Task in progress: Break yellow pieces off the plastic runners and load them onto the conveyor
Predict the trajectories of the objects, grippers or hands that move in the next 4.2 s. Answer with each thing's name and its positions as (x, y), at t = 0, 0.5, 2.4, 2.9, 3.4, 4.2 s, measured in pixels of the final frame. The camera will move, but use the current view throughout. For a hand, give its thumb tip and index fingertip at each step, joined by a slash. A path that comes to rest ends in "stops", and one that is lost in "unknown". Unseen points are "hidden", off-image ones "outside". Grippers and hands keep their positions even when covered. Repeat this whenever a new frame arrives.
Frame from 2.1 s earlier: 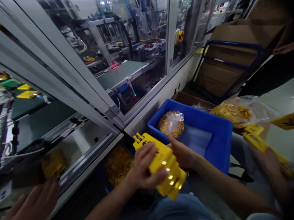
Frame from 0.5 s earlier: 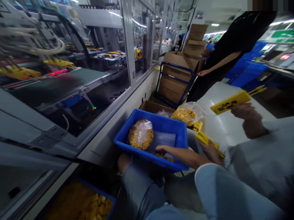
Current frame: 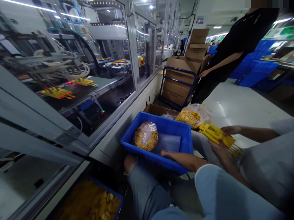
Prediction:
small yellow plastic cover: hidden hidden hidden hidden (110, 202) outside

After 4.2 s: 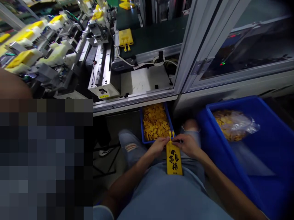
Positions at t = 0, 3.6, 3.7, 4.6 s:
yellow case with black lettering: (125, 38) (155, 86) (160, 115) (170, 159)
left hand: (170, 138)/(172, 144) (151, 90)/(150, 85) (157, 112)/(152, 107) (165, 141)/(168, 145)

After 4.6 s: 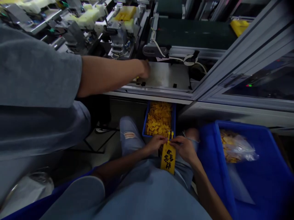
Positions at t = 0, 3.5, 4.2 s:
yellow case with black lettering: hidden (184, 88) (168, 159)
small yellow plastic cover: hidden (186, 133) (171, 144)
left hand: (170, 139)/(169, 144) (184, 88)/(187, 84) (173, 140)/(170, 145)
right hand: (171, 143)/(170, 142) (188, 132)/(188, 128) (172, 144)/(173, 142)

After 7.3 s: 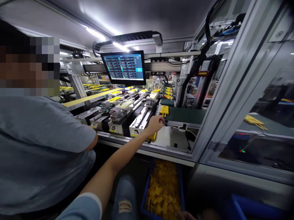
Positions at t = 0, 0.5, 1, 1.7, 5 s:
yellow case with black lettering: (164, 110) (170, 113) (183, 166) outside hidden
small yellow plastic cover: hidden hidden (203, 204) outside hidden
left hand: (160, 122)/(164, 121) (178, 126)/(173, 119) (182, 159)/(180, 157) (178, 215)/outside (193, 127)/(190, 126)

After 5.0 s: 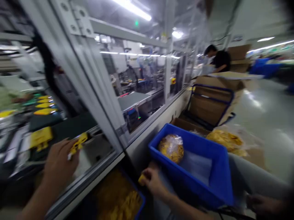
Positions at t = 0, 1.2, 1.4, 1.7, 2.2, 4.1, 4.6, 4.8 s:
yellow case with black lettering: (78, 143) outside outside outside outside hidden hidden hidden
yellow case with black lettering: (41, 137) (41, 137) (41, 137) (41, 137) (41, 137) (41, 137) (66, 142) (79, 148)
small yellow plastic cover: (142, 180) outside outside outside outside hidden hidden hidden
left hand: (82, 147)/(80, 146) outside outside outside outside (37, 182)/(47, 172) (84, 148)/(75, 145) (78, 156)/(82, 149)
right hand: (141, 179)/(142, 174) outside outside outside outside unknown

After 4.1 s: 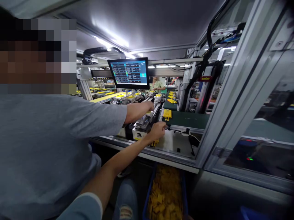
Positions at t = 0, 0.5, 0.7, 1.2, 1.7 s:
yellow case with black lettering: (168, 114) (177, 119) (185, 129) outside outside
left hand: (163, 128)/(166, 127) (185, 131)/(181, 124) (185, 134)/(189, 131) (181, 215)/outside outside

